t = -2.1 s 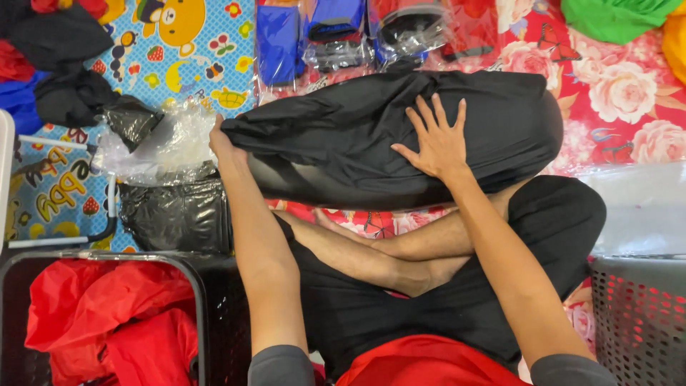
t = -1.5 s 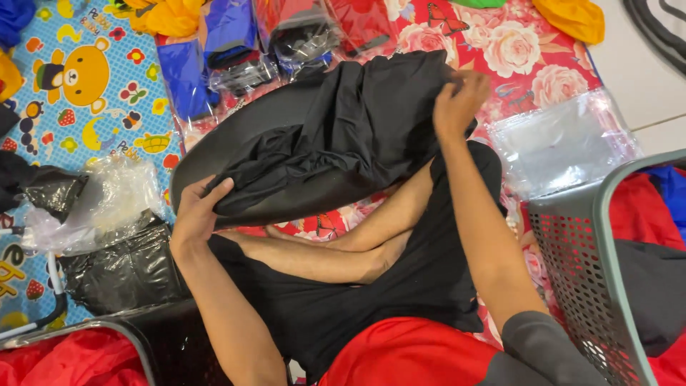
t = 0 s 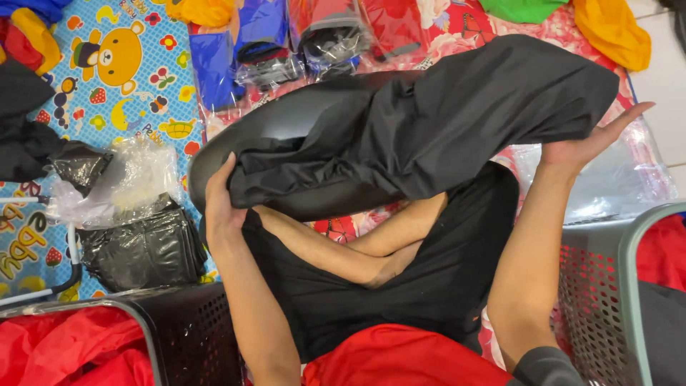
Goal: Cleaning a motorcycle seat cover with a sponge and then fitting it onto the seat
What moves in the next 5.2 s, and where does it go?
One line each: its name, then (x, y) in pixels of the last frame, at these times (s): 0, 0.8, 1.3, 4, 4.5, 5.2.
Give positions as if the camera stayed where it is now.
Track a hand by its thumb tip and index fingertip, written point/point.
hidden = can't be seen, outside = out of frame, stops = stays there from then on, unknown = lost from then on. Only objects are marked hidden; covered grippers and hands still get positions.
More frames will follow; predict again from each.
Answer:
black fabric seat cover: (429, 129) (374, 160) (361, 155) (339, 92) (334, 91) (339, 108)
left hand: (223, 158)/(236, 151) (127, 255)/(177, 258) (112, 183)/(136, 195) (114, 136)/(109, 124) (179, 191)/(168, 185) (186, 196)/(181, 189)
right hand: (644, 109)/(613, 77) (601, 73)/(581, 52) (615, 106)/(610, 99) outside (517, 85)/(529, 88) (540, 104)/(536, 95)

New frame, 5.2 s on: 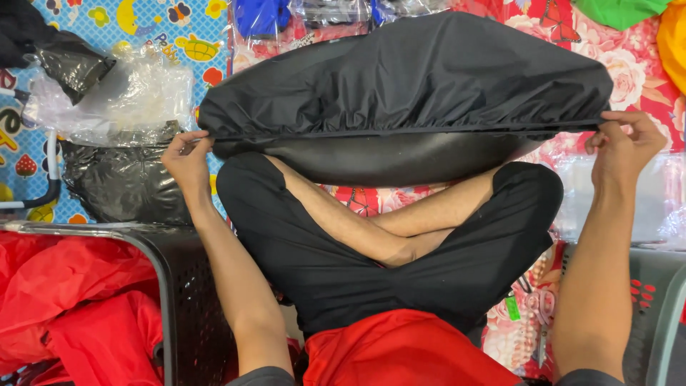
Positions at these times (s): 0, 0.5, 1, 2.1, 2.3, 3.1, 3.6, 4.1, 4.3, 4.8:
black fabric seat cover: (409, 84) (410, 87) (410, 86) (418, 88) (418, 91) (415, 94) (405, 92) (387, 88) (379, 90) (374, 91)
left hand: (209, 143)/(205, 134) (238, 144)/(230, 137) (384, 135)/(384, 126) (398, 138)/(394, 133) (397, 139)/(392, 136) (384, 149)/(387, 146) (216, 133)/(206, 128) (241, 146)/(225, 120) (252, 146)/(229, 117) (226, 120)/(216, 112)
right hand: (606, 126)/(608, 116) (574, 150)/(603, 123) (414, 129)/(408, 126) (439, 131)/(427, 128) (438, 128)/(430, 132) (570, 154)/(576, 144) (521, 152)/(534, 138) (288, 141)/(279, 135) (289, 138)/(280, 127) (289, 129)/(285, 120)

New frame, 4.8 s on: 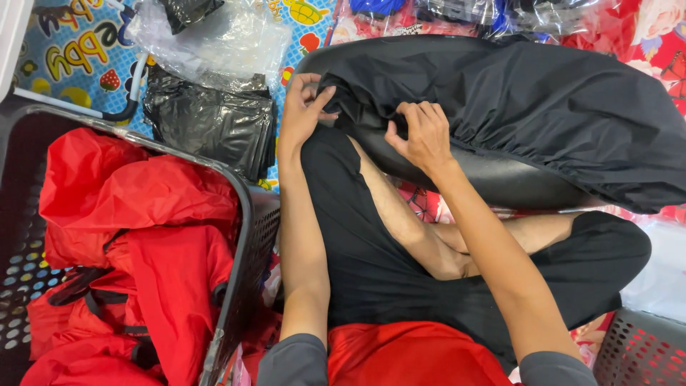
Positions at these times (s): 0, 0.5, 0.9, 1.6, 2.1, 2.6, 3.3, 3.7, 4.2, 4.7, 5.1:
black fabric seat cover: (502, 107) (510, 109) (515, 111) (513, 108) (518, 109) (516, 112) (519, 124) (542, 125) (591, 131) (580, 135) (573, 128)
left hand: (331, 90)/(320, 79) (339, 107)/(313, 80) (317, 109)/(312, 111) (315, 112)/(303, 110) (317, 105)/(308, 98) (309, 129)/(309, 119) (316, 117)/(304, 107) (385, 113)/(366, 94) (593, 183)/(596, 167) (448, 147)/(451, 144) (444, 138)/(451, 129)
right hand: (394, 119)/(399, 109) (403, 116)/(401, 116) (408, 109)/(405, 115) (360, 131)/(363, 110) (369, 135)/(365, 130) (396, 137)/(391, 107) (398, 143)/(393, 114) (397, 136)/(430, 96) (513, 158)/(533, 156) (560, 172)/(549, 175) (573, 168)/(563, 176)

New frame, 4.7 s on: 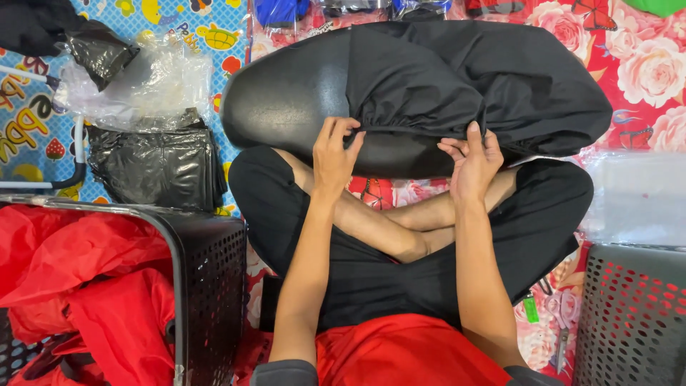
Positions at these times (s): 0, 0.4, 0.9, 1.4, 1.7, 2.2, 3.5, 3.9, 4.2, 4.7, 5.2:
black fabric seat cover: (474, 86) (464, 82) (466, 78) (445, 82) (458, 82) (462, 84) (477, 85) (473, 85) (467, 83) (460, 87) (468, 95)
left hand: (361, 132)/(359, 129) (357, 125)/(355, 114) (355, 113)/(340, 95) (356, 125)/(349, 126) (350, 130)/(345, 123) (355, 132)/(357, 130) (463, 130)/(472, 113) (455, 131)/(476, 113) (451, 137)/(466, 112) (454, 124)/(459, 108) (462, 122)/(459, 68)
right hand: (474, 125)/(468, 131) (480, 118)/(478, 128) (376, 126)/(400, 110) (299, 116)/(312, 111) (445, 105)/(456, 107) (473, 134)/(481, 137) (472, 134)/(475, 132) (474, 133)/(474, 131) (474, 96)/(474, 83) (460, 96)/(474, 56) (465, 98)/(474, 57)

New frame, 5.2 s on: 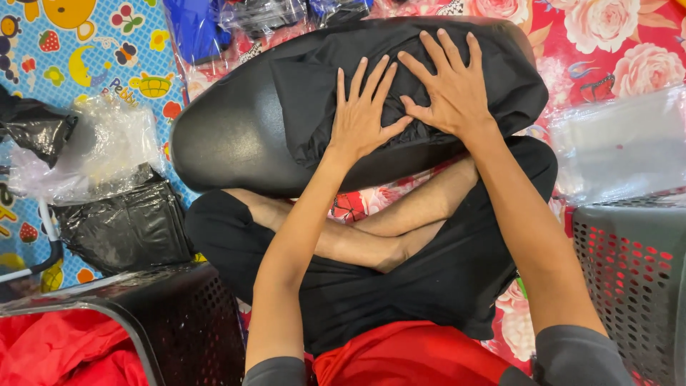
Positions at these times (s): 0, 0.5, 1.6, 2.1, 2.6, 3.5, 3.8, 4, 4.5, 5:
black fabric seat cover: (407, 91) (409, 91) (404, 100) (403, 96) (391, 92) (396, 96) stops
small green sponge: hidden hidden hidden hidden (492, 69) (396, 88) (395, 91) (395, 83) (390, 91) (398, 82)
left hand: (410, 119)/(392, 65) (413, 123)/(399, 68) (417, 130)/(419, 92) (409, 128)/(415, 90) (409, 124)/(415, 87) (410, 128)/(411, 97) (409, 128)/(412, 96) (409, 128)/(411, 100) (412, 129)/(415, 97) (412, 129)/(416, 95)
right hand: (402, 98)/(402, 52) (408, 104)/(437, 47) (529, 200)/(546, 185) (549, 183)/(549, 175) (479, 80)/(516, 37) (407, 99)/(392, 88) (410, 95)/(392, 87) (405, 98)/(391, 89) (404, 96)/(390, 85) (417, 90)/(399, 83)

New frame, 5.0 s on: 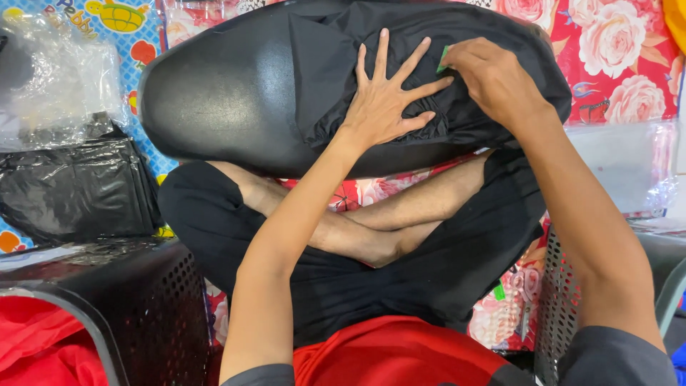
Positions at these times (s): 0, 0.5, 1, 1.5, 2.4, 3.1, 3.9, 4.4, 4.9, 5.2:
small green sponge: (444, 60) (447, 57) (441, 75) (443, 74) (441, 46) (589, 72) hidden hidden hidden hidden
left hand: (436, 114)/(450, 77) (435, 113)/(450, 79) (434, 116)/(443, 84) (434, 117)/(441, 86) (434, 112)/(449, 76) (430, 117)/(445, 80) (427, 118)/(414, 79) (433, 116)/(408, 91) (437, 115)/(412, 88) (438, 114)/(415, 86)
right hand: (463, 73)/(446, 61) (463, 61)/(451, 56) (460, 89)/(443, 72) (460, 87)/(444, 77) (460, 42)/(445, 42) (592, 85)/(636, 52) (416, 97)/(418, 46) (615, 9)/(631, 6) (580, 44)/(581, 46) (574, 97)/(604, 99)

